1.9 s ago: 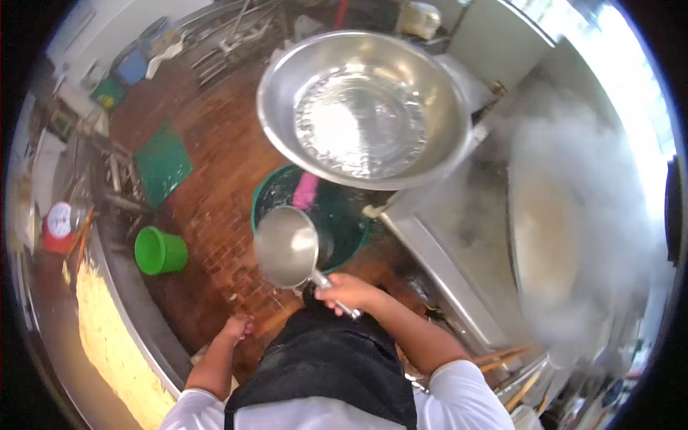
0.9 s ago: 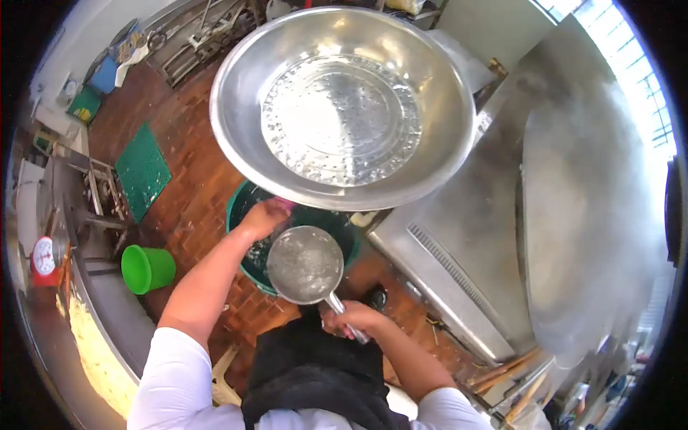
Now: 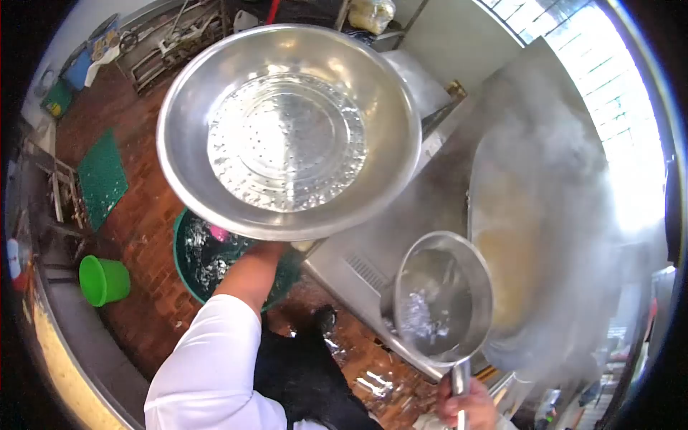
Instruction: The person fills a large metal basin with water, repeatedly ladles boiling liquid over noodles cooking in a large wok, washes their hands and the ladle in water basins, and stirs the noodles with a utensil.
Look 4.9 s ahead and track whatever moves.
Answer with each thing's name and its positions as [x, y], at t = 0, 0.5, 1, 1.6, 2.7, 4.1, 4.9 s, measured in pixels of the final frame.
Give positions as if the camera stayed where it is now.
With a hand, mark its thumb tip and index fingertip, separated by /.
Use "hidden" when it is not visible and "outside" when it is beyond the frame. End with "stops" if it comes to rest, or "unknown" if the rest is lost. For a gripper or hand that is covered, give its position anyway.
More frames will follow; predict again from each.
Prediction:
steel water dipper with handle: [441, 299] [500, 150] [517, 168] [500, 224] [400, 220] [345, 277] [342, 276]
long metal spatula: hidden hidden hidden hidden hidden [513, 395] [531, 363]
left hand: [298, 208]/[293, 196] [287, 218]/[284, 208] [376, 294]/[379, 260] [424, 208]/[419, 197] [378, 314]/[372, 281] [317, 348]/[320, 331] [289, 356]/[302, 356]
right hand: [450, 405]/[448, 393] [535, 154]/[525, 160] [542, 200]/[539, 209] [542, 300]/[530, 296] [395, 255]/[394, 249] [491, 417]/[491, 416] [549, 394]/[552, 385]

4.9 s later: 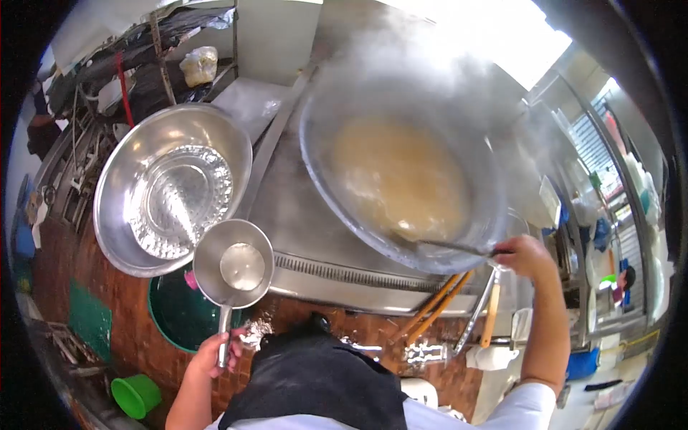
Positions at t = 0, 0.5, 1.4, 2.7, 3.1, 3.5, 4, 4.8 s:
steel water dipper with handle: [233, 264] [238, 259] stops
long metal spatula: [449, 246] [425, 165] [434, 223] [420, 192] [392, 202] [403, 146] [402, 157] [395, 160]
left hand: [222, 334]/[240, 335] [214, 331]/[234, 330] [200, 320]/[237, 329] [216, 353]/[218, 356] [216, 368]/[219, 374] [232, 365]/[230, 366] [223, 371]/[225, 375] [218, 370]/[225, 377]
right hand: [500, 263]/[499, 252] [435, 175]/[436, 176] [494, 219]/[490, 213] [488, 191]/[486, 181] [439, 197]/[438, 196] [415, 150]/[418, 150] [442, 167]/[440, 161] [412, 165]/[413, 164]

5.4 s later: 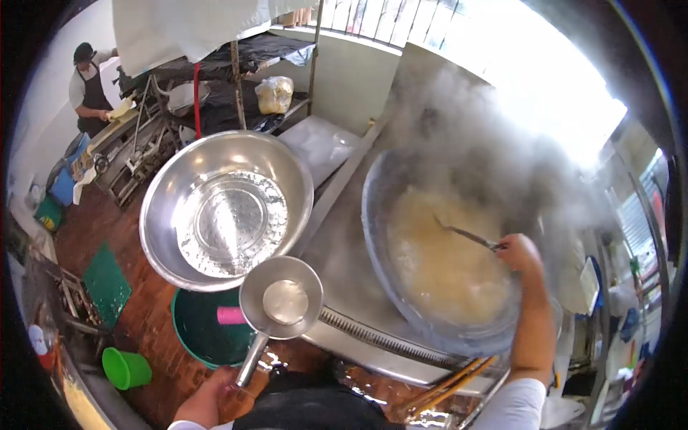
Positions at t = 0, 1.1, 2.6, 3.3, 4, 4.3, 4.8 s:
long metal spatula: [469, 235] [486, 240] [489, 243] [517, 327] [486, 259] [486, 260] [472, 314]
left hand: [242, 372]/[243, 376] [231, 370]/[239, 378] [233, 393]/[233, 394] [236, 367]/[237, 371] [226, 377]/[235, 384] [259, 377]/[260, 381] [225, 370]/[225, 378]
right hand: [501, 255]/[501, 250] [489, 253]/[491, 253] [493, 258]/[494, 260] [556, 339]/[560, 326] [505, 256]/[513, 255] [505, 255]/[512, 255] [498, 325]/[500, 324]

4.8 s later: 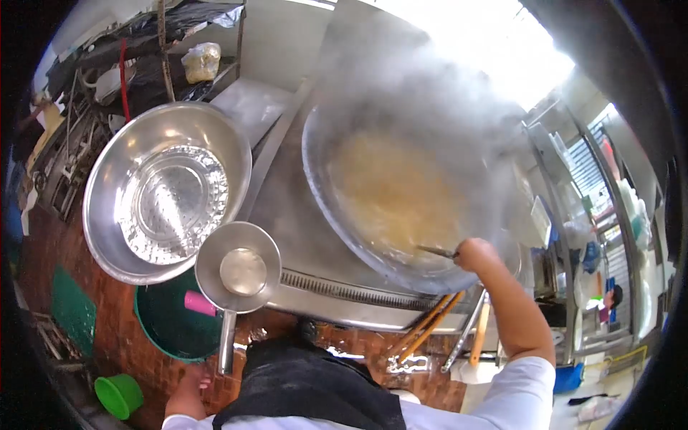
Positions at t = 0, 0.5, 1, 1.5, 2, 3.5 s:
long metal spatula: [434, 252] [432, 180] [444, 207] [439, 255] [420, 186] [420, 171]
left hand: [204, 362]/[208, 370] [239, 355]/[240, 356] [217, 366]/[222, 372] [217, 347]/[216, 346] [212, 367]/[220, 373] [223, 375]/[224, 378]
right hand: [463, 258]/[464, 257] [437, 186]/[440, 186] [465, 223]/[465, 220] [491, 263]/[488, 254] [441, 186]/[445, 183] [426, 184]/[427, 185]

